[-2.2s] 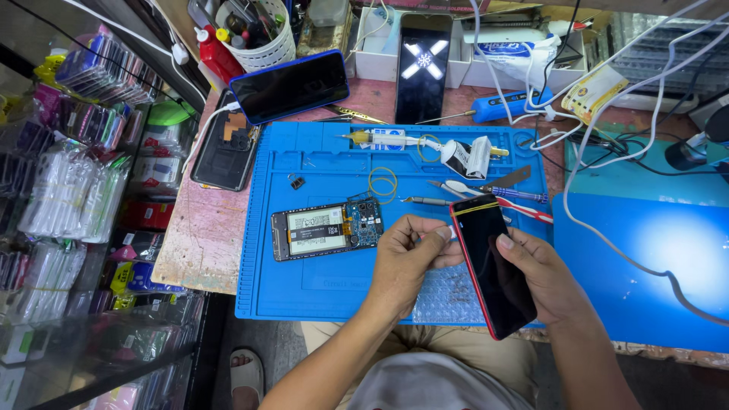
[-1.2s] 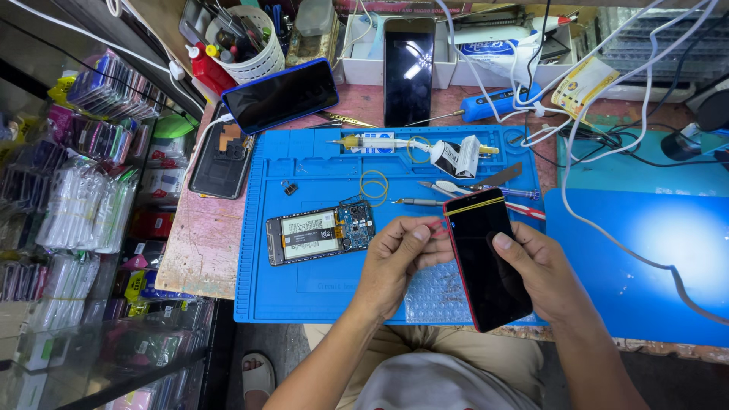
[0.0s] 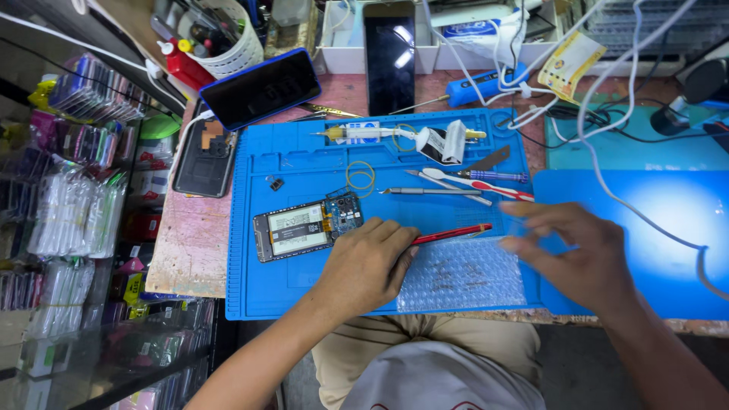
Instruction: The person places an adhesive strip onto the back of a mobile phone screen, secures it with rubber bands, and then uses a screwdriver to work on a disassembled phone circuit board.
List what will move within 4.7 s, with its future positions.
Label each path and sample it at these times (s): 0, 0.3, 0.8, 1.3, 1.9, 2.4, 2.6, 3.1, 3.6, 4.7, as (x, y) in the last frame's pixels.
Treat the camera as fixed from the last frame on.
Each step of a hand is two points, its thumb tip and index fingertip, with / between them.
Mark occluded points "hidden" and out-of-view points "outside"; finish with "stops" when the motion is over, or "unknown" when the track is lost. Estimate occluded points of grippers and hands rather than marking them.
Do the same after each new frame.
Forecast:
red smartphone: (433, 238) (441, 246) (454, 228) (437, 194) (450, 174) (488, 208) (444, 211) (437, 189) (439, 176) (478, 204)
yellow rubber band: hidden (450, 244) (469, 215) (432, 212) (441, 184) (453, 196) (457, 200) (437, 218) (437, 186) (472, 209)
left hand: (412, 253)/(411, 238) (418, 261)/(430, 233) (412, 252)/(444, 226) (418, 197)/(417, 171) (418, 192)/(419, 161) (448, 227)/(460, 203) (437, 217)/(446, 195) (411, 185)/(420, 175) (409, 189)/(407, 158) (448, 221)/(443, 184)
right hand: (517, 237)/(534, 207) (449, 274)/(453, 225) (464, 274)/(475, 201) (460, 280)/(448, 271) (564, 250)/(529, 175) (476, 221)/(445, 210) (481, 241)/(450, 231) (478, 264)/(453, 270) (507, 173)/(490, 126) (513, 204)/(504, 226)

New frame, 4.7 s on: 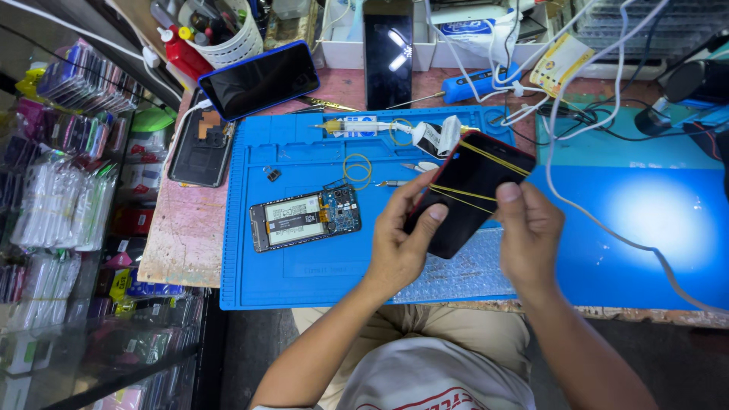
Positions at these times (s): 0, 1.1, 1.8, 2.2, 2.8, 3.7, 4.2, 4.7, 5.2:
red smartphone: (468, 194) (426, 195) (436, 202) (434, 202) (467, 211) (486, 226) stops
yellow rubber band: (462, 198) (423, 197) (435, 203) (434, 202) (466, 206) (487, 222) stops
left hand: (439, 210)/(434, 174) (408, 206)/(396, 185) (422, 216)/(410, 185) (421, 217)/(411, 194) (408, 208)/(393, 171) (276, 95)/(277, 39) (283, 101)/(290, 48) (229, 101)/(230, 63) (205, 106)/(203, 71)
right hand: (502, 193)/(493, 216) (460, 196)/(436, 196) (471, 216)/(448, 219) (494, 213)/(452, 197) (509, 202)/(456, 187) (542, 215)/(476, 197) (545, 218)/(474, 198) (545, 220)/(479, 190) (541, 225)/(478, 190)

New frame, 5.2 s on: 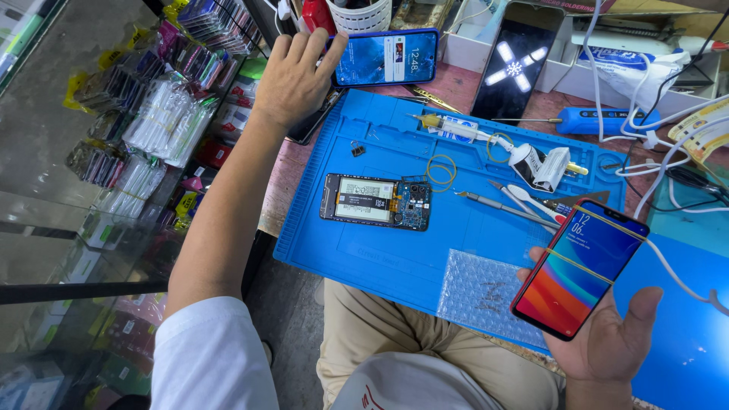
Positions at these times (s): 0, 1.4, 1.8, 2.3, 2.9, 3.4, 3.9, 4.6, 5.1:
red smartphone: (580, 270) (561, 279) (487, 247) (425, 274) (346, 202) (391, 210) (389, 206) (459, 244) (478, 216)
yellow rubber band: (581, 265) (562, 274) (483, 247) (425, 232) (344, 211) (387, 212) (391, 210) hidden hidden
yellow rubber band: (441, 169) (441, 169) (441, 169) (441, 169) (441, 171) (477, 182) (515, 178) (484, 241) (514, 242)
left hand: (326, 67)/(339, 32) (432, 167)/(442, 133) (451, 242)/(452, 219) (403, 301)/(438, 232) (308, 189)/(387, 187) (393, 217)/(406, 172) (369, 174)/(432, 172) (469, 275)/(499, 203) (495, 244)/(494, 164)
right hand: (666, 292)/(582, 229) (656, 284)/(559, 247) (529, 267)/(503, 253) (457, 269)/(449, 263) (450, 177)/(454, 171) (486, 200)/(474, 178) (511, 180)/(487, 161) (461, 273)/(476, 208) (505, 326)/(492, 308)

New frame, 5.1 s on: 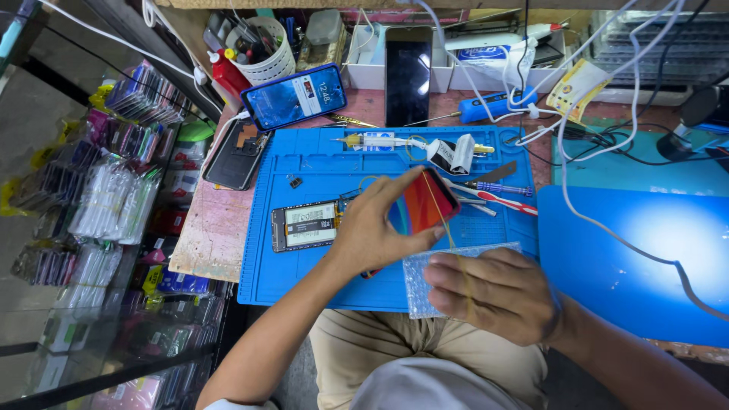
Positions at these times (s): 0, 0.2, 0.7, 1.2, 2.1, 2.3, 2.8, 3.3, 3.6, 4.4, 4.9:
red smartphone: (415, 213) (406, 191) (457, 268) (473, 279) (483, 226) (462, 259) (463, 286) (463, 248) (452, 249) (437, 246) (435, 245)
yellow rubber band: hidden hidden hidden hidden hidden hidden hidden (449, 245) (448, 250) (436, 240) (433, 240)
yellow rubber band: (447, 228) (450, 237) (485, 256) (517, 252) (530, 237) (511, 260) (510, 302) (523, 256) (518, 269) (493, 270) (486, 273)
left hand: (436, 234)/(416, 164) (435, 209)/(403, 140) (446, 287)/(481, 227) (472, 314)/(500, 240) (508, 255)/(469, 175) (470, 294)/(499, 224) (463, 310)/(515, 259) (478, 288)/(475, 184) (396, 239)/(408, 192) (404, 208)/(417, 191) (380, 209)/(416, 192)
right hand: (457, 307)/(439, 293) (454, 320)/(481, 305) (488, 213)/(463, 204) (515, 232)/(478, 212) (582, 279)/(575, 233) (538, 262)/(512, 233) (505, 291)/(496, 285) (511, 269)/(488, 258) (510, 279)/(479, 267) (486, 298)/(516, 238) (478, 304)/(500, 240)

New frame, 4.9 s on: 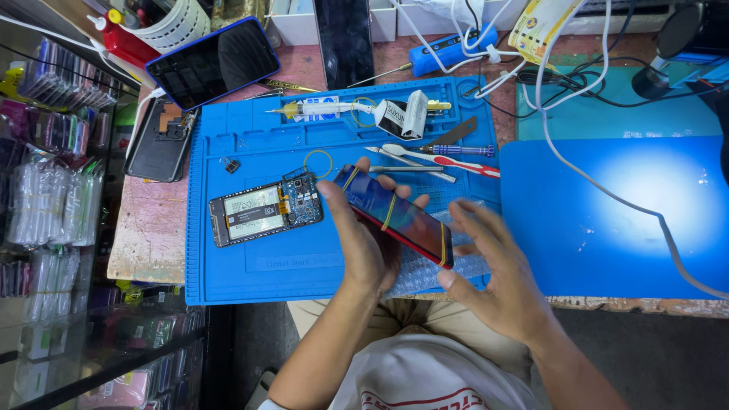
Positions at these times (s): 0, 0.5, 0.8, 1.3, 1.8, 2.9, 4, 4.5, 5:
red smartphone: (393, 216) (414, 201) (430, 206) (408, 194) (460, 191) (455, 195) (449, 200) (448, 207) (443, 202)
yellow rubber band: (390, 212) (419, 205) (428, 197) (399, 192) (459, 194) (455, 199) (449, 201) hidden hidden
yellow rubber band: (443, 244) (458, 253) (468, 259) (437, 243) (447, 246) (445, 247) (443, 252) (442, 251) (435, 249)
left hand: (323, 188)/(368, 160) (356, 180)/(392, 154) (388, 195)/(422, 159) (412, 199)/(385, 147) (416, 195)/(425, 162) (442, 141)/(449, 109) (408, 126)/(453, 113) (474, 174)/(479, 137) (478, 169)/(469, 115)
right hand: (444, 273)/(461, 201) (437, 239)/(437, 198) (472, 209)/(441, 202) (478, 225)/(451, 200) (500, 185)/(442, 181) (498, 183)/(431, 187) (468, 215)/(427, 196) (482, 208)/(436, 184) (496, 207)/(428, 191)

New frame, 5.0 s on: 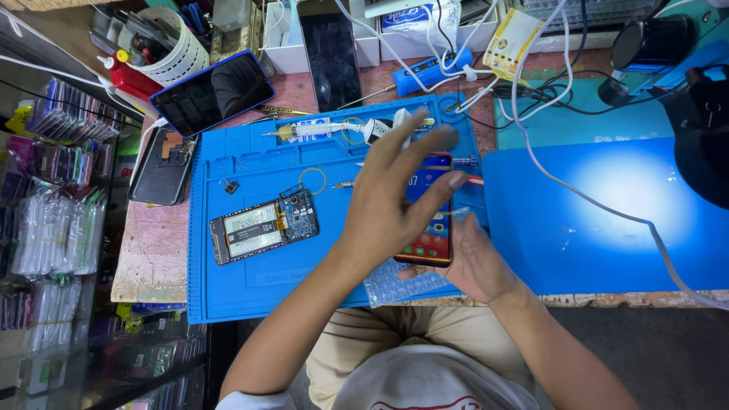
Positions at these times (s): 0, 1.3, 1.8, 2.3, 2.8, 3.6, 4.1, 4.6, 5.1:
red smartphone: (426, 213) (435, 218) (415, 212) (307, 40) (326, 34) (333, 70) stops
yellow rubber band: hidden (433, 219) (412, 221) (310, 51) (327, 38) (328, 57) (328, 57) hidden hidden
yellow rubber band: (423, 259) (430, 267) (412, 256) hidden hidden (339, 106) stops
bubble wrap sheet: (404, 279) (404, 279) (404, 279) (404, 279) (404, 279) (374, 236) (351, 247) stops
disassembled phone with exposed circuit board: (264, 227) (264, 227) (264, 227) (264, 227) (264, 227) (266, 224) (345, 246) (361, 241) (368, 245)
left hand: (452, 180)/(439, 132) (397, 215)/(401, 218) (443, 261)/(387, 191) (345, 86)/(282, 50) (362, 70)/(289, 26) (275, 256)/(264, 192) (352, 278)/(336, 214) (346, 281)/(301, 220) (352, 282)/(310, 218)
right hand: (475, 214)/(413, 205) (494, 211)/(419, 213) (481, 250)/(413, 216) (436, 325)/(414, 274) (445, 347)/(421, 304) (448, 287)/(435, 250) (442, 202)/(442, 195) (446, 181)/(442, 176) (431, 261)/(405, 229)

